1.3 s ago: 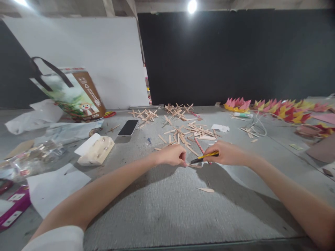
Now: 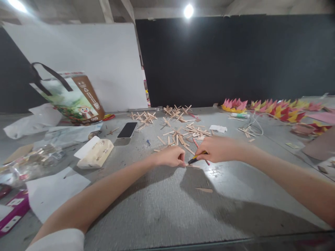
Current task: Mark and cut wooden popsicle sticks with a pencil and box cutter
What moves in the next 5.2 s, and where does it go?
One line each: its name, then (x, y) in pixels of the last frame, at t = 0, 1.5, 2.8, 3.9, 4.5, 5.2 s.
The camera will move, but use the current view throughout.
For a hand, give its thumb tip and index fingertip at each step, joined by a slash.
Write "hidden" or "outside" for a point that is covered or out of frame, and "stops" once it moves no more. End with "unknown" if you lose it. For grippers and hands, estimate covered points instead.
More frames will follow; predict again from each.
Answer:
yellow and black box cutter: hidden (193, 158) (194, 143) (194, 147) stops
wooden popsicle stick: (193, 167) (193, 166) (177, 154) (179, 140) stops
left hand: (185, 167)/(181, 164) (184, 166)/(181, 161) (167, 135)/(167, 132) (182, 153)/(185, 132) (182, 146)/(186, 139) (183, 142)/(178, 142)

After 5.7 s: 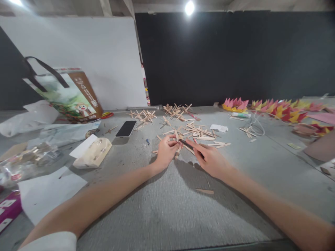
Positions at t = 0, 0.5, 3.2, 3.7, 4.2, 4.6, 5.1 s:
yellow and black box cutter: (193, 147) (192, 147) (209, 156) (203, 163) (196, 172) (201, 146) (196, 134)
wooden popsicle stick: (177, 138) (178, 138) (193, 160) (194, 160) (184, 184) hidden hidden
pointed wooden stick offcut: (206, 191) (206, 191) (206, 191) (206, 191) (205, 200) (199, 204) (199, 204)
left hand: (183, 142)/(178, 139) (183, 144)/(179, 140) (190, 157)/(188, 145) (191, 157)/(189, 145) (185, 153)/(186, 143) (175, 145)/(181, 141) (178, 148)/(183, 143)
right hand: (196, 152)/(186, 140) (196, 152)/(186, 141) (209, 155)/(206, 160) unknown

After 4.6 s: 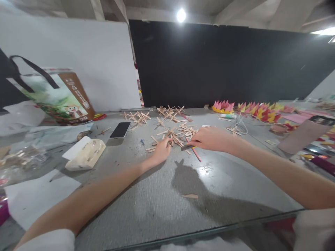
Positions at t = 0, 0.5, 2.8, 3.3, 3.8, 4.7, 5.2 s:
yellow and black box cutter: (192, 144) (188, 133) (211, 146) (208, 151) (198, 156) (197, 156) (192, 156)
wooden popsicle stick: hidden hidden (181, 167) (182, 169) (187, 163) stops
left hand: (169, 144)/(174, 141) (172, 148)/(176, 143) (180, 161)/(179, 168) (180, 162)/(178, 162) (182, 166)/(177, 163) stops
right hand: (189, 142)/(199, 147) (185, 142)/(191, 141) (211, 147)/(204, 143) (207, 152)/(201, 150) (197, 156)/(197, 160) (197, 158)/(200, 162) (196, 155)/(200, 159)

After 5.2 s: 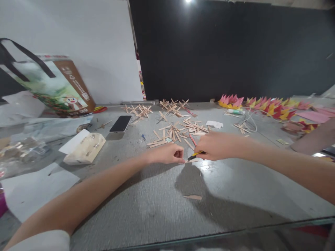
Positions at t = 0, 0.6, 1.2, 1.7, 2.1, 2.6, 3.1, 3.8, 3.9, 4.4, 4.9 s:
yellow and black box cutter: (197, 155) (191, 155) (191, 155) (196, 132) (189, 139) (184, 143) (182, 141) (182, 140) (182, 145) stops
wooden popsicle stick: (191, 161) (188, 161) (188, 161) (178, 131) (177, 132) (173, 135) stops
left hand: (186, 163)/(179, 162) (183, 142)/(179, 152) (178, 135)/(177, 145) (170, 133)/(171, 128) (174, 139)/(176, 127) (176, 140)/(177, 131) (176, 143)/(179, 134) (176, 143)/(176, 136) stops
right hand: (201, 154)/(205, 158) (196, 154)/(196, 154) (197, 153)/(201, 155) (198, 135)/(190, 123) (193, 143)/(184, 132) (187, 149)/(180, 140) (188, 144)/(181, 143) (184, 141)/(177, 142) (184, 144)/(177, 142) (184, 146)/(177, 143) (183, 144)/(176, 143)

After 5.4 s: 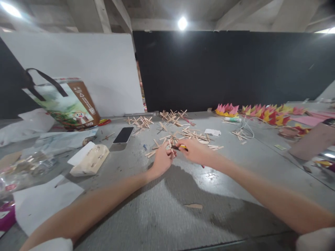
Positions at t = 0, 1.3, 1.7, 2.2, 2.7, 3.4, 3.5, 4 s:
yellow and black box cutter: (180, 148) (179, 148) (180, 150) (182, 153) (191, 150) (189, 153) (189, 153) (191, 154)
left hand: (178, 152)/(174, 146) (176, 152)/(175, 146) (174, 153)/(175, 146) (175, 152)/(176, 145) (180, 151)/(178, 138) (179, 152)/(179, 142) stops
right hand: (182, 149)/(177, 152) (182, 150)/(176, 151) (183, 151)/(176, 151) (183, 154)/(177, 151) (189, 152)/(184, 149) (188, 152)/(184, 151) (188, 151)/(185, 151) (189, 150)/(186, 149)

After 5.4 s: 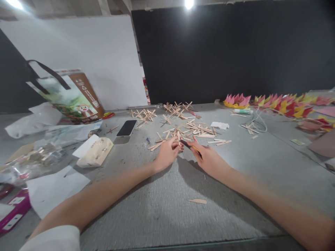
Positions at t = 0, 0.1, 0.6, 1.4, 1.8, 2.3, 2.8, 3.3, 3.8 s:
yellow and black box cutter: (191, 149) (191, 148) (191, 147) (190, 149) (189, 147) (188, 146) (186, 146) (185, 145) (183, 147)
right hand: (193, 149)/(186, 145) (193, 150)/(186, 145) (191, 150)/(184, 146) (190, 150)/(184, 145) (189, 149)/(184, 145) (189, 147)/(182, 144) stops

